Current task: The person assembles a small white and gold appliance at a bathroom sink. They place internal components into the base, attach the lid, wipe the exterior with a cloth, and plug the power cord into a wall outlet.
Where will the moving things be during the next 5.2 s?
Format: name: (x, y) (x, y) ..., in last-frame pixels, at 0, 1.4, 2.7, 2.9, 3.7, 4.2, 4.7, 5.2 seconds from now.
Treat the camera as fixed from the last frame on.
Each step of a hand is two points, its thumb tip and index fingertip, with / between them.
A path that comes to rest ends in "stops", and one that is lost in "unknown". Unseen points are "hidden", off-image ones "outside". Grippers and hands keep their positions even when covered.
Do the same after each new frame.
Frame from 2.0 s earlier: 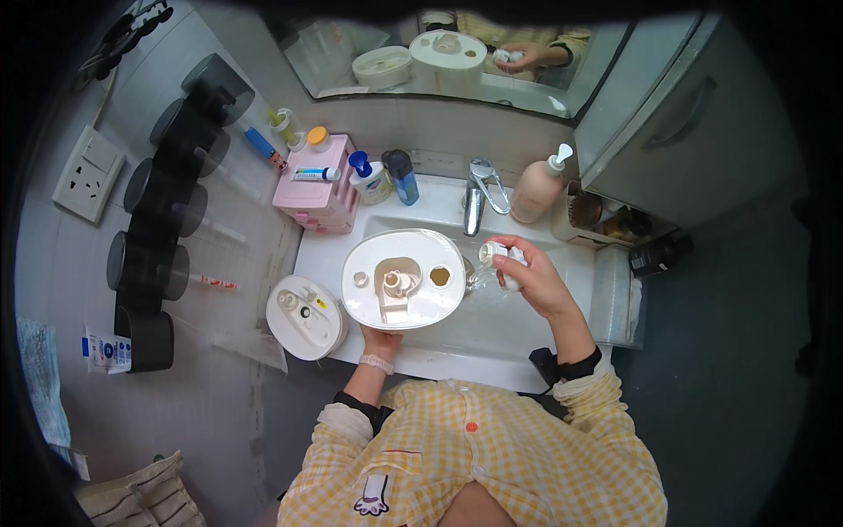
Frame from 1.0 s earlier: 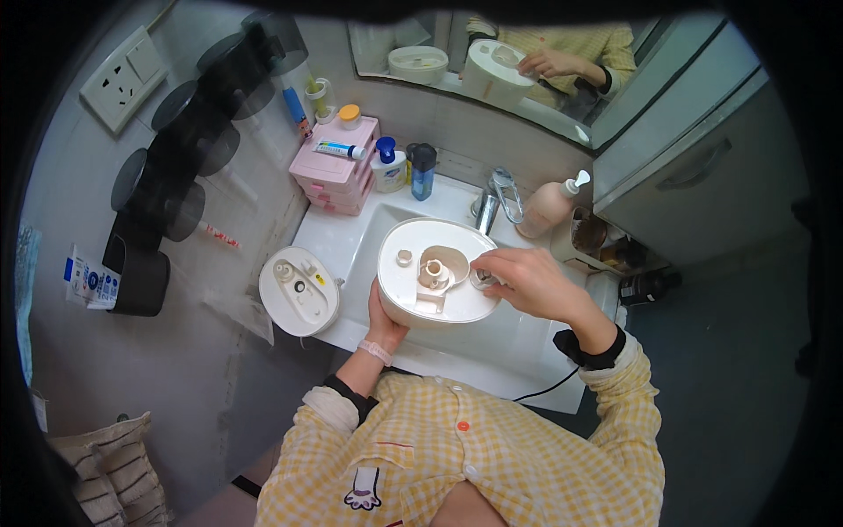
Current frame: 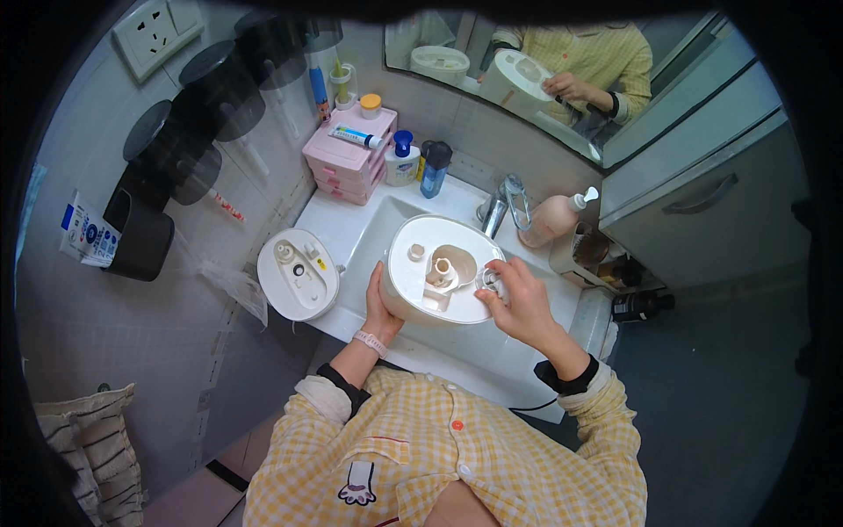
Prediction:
white humidifier water tank: (440, 274) (439, 271) (387, 265) (394, 270) (404, 281) (403, 285) (410, 271) (437, 253)
small white tank cap: (489, 281) (503, 287) (440, 261) (448, 270) (457, 286) (451, 289) (466, 289) hidden
gold oval lid: hidden hidden (487, 295) (515, 305) (551, 311) (540, 374) (543, 397) (539, 395)
crumpled white wipe: hidden hidden hidden hidden (574, 326) (560, 397) (541, 426) (534, 422)
left hand: (380, 265)/(403, 257) (368, 264)/(399, 264) (315, 272)/(340, 260) (329, 274)/(352, 264) (339, 282)/(364, 274) (336, 280)/(362, 273) (344, 265)/(367, 259) (441, 230)/(422, 211)
right hand: (481, 294)/(491, 266) (484, 289)/(507, 282) (496, 304)/(496, 300) (519, 315)/(524, 309) (560, 318)/(569, 317) (548, 383)/(551, 381) (548, 406)/(549, 418) (550, 405)/(544, 413)

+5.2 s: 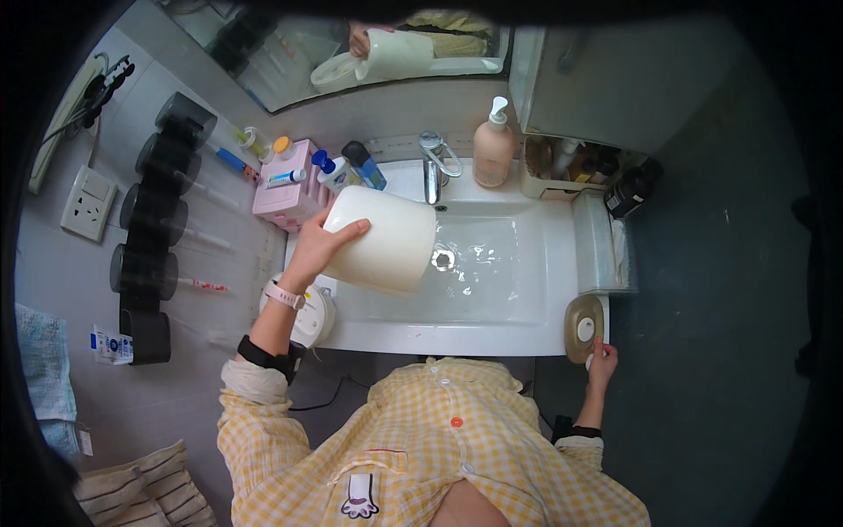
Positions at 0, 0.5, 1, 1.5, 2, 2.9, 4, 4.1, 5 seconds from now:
white humidifier water tank: (382, 241) (331, 223) (320, 240) (349, 249) (377, 305) (360, 333) (372, 334) stops
gold oval lid: (585, 329) (582, 329) (585, 328) (576, 332) (474, 238) (376, 320) (371, 330) (371, 329) (378, 325)
crumpled white wipe: (590, 360) (588, 359) (589, 357) (592, 367) (514, 274) (418, 293) (416, 311) (418, 310) (308, 290)
left hand: (367, 221)/(356, 211) (318, 199)/(307, 191) (312, 229)/(295, 201) (330, 244)/(323, 221) (381, 329)/(375, 278) (415, 360)/(397, 340) (360, 340)/(324, 329) (361, 341)/(326, 330) (368, 340)/(335, 324)
right hand: (599, 336)/(598, 346) (598, 337)/(596, 346) (600, 335)/(600, 346) (599, 342)/(597, 342) (505, 243)/(500, 248) (396, 304)/(400, 293) (395, 326)/(381, 289) (397, 325)/(384, 291) (328, 296)/(319, 299)

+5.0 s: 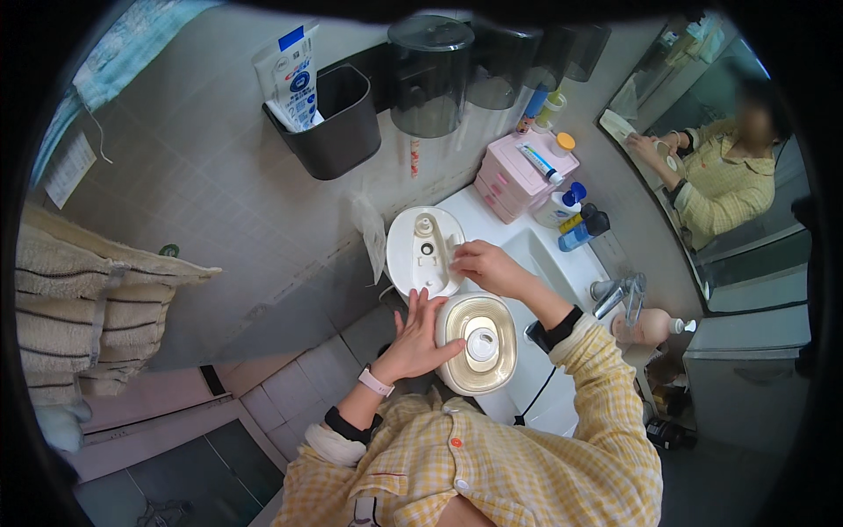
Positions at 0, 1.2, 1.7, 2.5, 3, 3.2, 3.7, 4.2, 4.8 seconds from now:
crumpled white wipe: (453, 250) (538, 317) (443, 250) (433, 256) (432, 247) (429, 255) (431, 256) (430, 251) (425, 250)
right hand: (461, 274)/(452, 267) (540, 289)/(539, 314) (450, 254)/(448, 251) (436, 258)/(439, 253) (443, 253)/(430, 239) (438, 259)/(432, 249) (439, 260)/(436, 251) (439, 249)/(429, 238) (433, 248)/(425, 241)

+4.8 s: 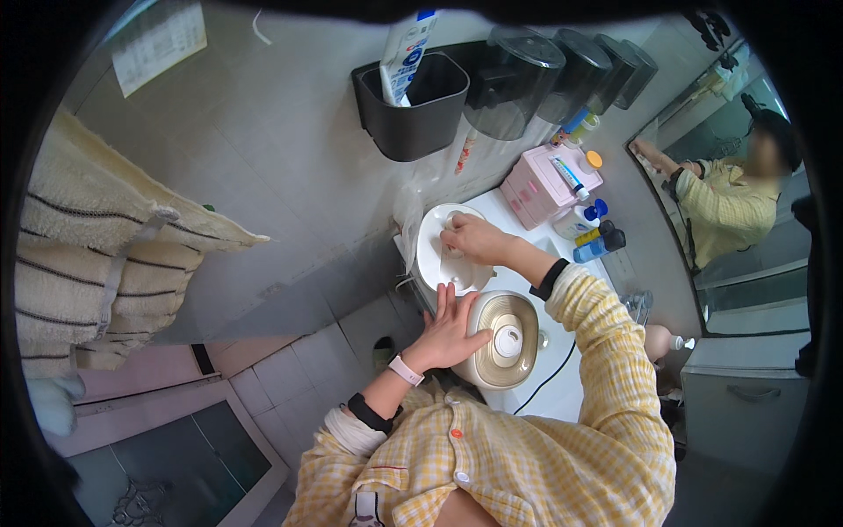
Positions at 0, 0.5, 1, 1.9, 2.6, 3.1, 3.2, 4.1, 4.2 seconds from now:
white humidifier water tank: (493, 341) (493, 340) (493, 340) (493, 339) (521, 335) (485, 250) (469, 243) (450, 232) (448, 235)
gold oval lid: (505, 341) (503, 341) (502, 340) (501, 338) (533, 333) (496, 195) (479, 187) (431, 196) (428, 198)
right hand: (458, 245)/(451, 237) (452, 255)/(449, 245) (453, 258)/(453, 246) (532, 333)/(532, 334) (559, 333)/(546, 319) (530, 204)/(507, 210) (512, 195)/(492, 209) (490, 213)/(482, 216) (487, 217)/(485, 214)

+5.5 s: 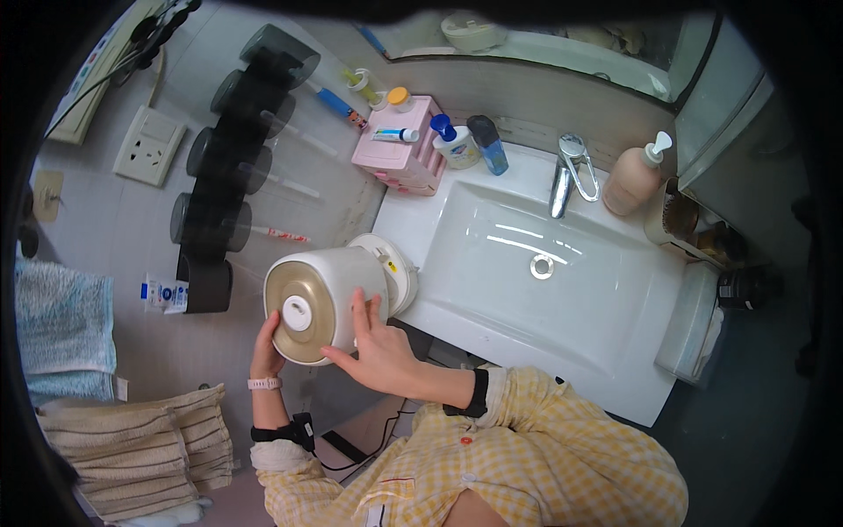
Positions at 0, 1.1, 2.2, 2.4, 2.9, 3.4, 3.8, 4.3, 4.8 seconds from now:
white humidifier water tank: (340, 298) (354, 303) (351, 287) (352, 280) (358, 282) (363, 284) (358, 283) (363, 282) (378, 269)
gold oval lid: (299, 312) (339, 300) (321, 291) (323, 284) (321, 287) (326, 282) (331, 281) (351, 275) (382, 247)
white humidifier base with cord: (387, 274) (387, 274) (387, 274) (387, 274) (387, 274) (387, 274) (387, 274) (386, 286) (386, 299)
crumpled white wipe: hidden (381, 273) (385, 357) (381, 359) (372, 371) (373, 368) (382, 361) (410, 290) (417, 281)
left hand: (272, 311)/(291, 301) (298, 307)/(317, 291) (297, 262)/(315, 244) (305, 250)/(327, 230) (307, 244)/(334, 228) (313, 237)/(339, 229) (321, 238)/(339, 231) (308, 251)/(320, 236) (341, 265)/(366, 251)
right hand: (328, 349)/(368, 287) (387, 319)/(342, 247) (373, 354)/(383, 300) (369, 357)/(381, 304) (359, 370)/(374, 314) (358, 368)/(380, 313) (366, 362)/(386, 309) (389, 329)/(400, 238) (388, 323)/(414, 232)

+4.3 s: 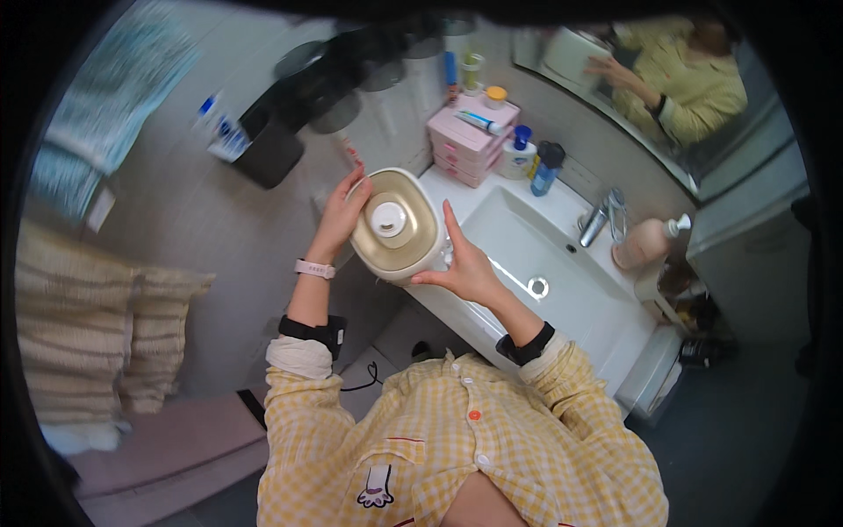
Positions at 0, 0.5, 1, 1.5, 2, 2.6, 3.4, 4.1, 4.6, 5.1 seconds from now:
white humidifier water tank: (400, 232) (412, 228) (422, 231) (420, 233) (397, 243) stops
gold oval lid: (391, 220) (429, 208) (438, 205) (427, 206) (392, 219) (379, 213) (379, 205) stops
white humidifier base with cord: (413, 259) (395, 262) (405, 267) (403, 273) (409, 283) (417, 266) stops
crumpled white wipe: (448, 256) (457, 250) (466, 245) (475, 239) (456, 254) (440, 266) (392, 309) (415, 280) (414, 274) (403, 283)
left hand: (359, 179)/(367, 174) (368, 212)/(391, 210) (377, 248)/(374, 238) (365, 205)/(383, 198) (340, 259)/(358, 240) (399, 245)/(389, 189) (399, 230)/(388, 174) stops
right hand: (415, 285)/(453, 207) (412, 279)/(478, 205) (449, 272)/(469, 182) (452, 268)/(474, 189) (444, 224)/(433, 200) (447, 257)/(456, 251) (393, 311)/(396, 306) (403, 282)/(418, 278) (423, 269)/(420, 273) (410, 284)/(408, 284)

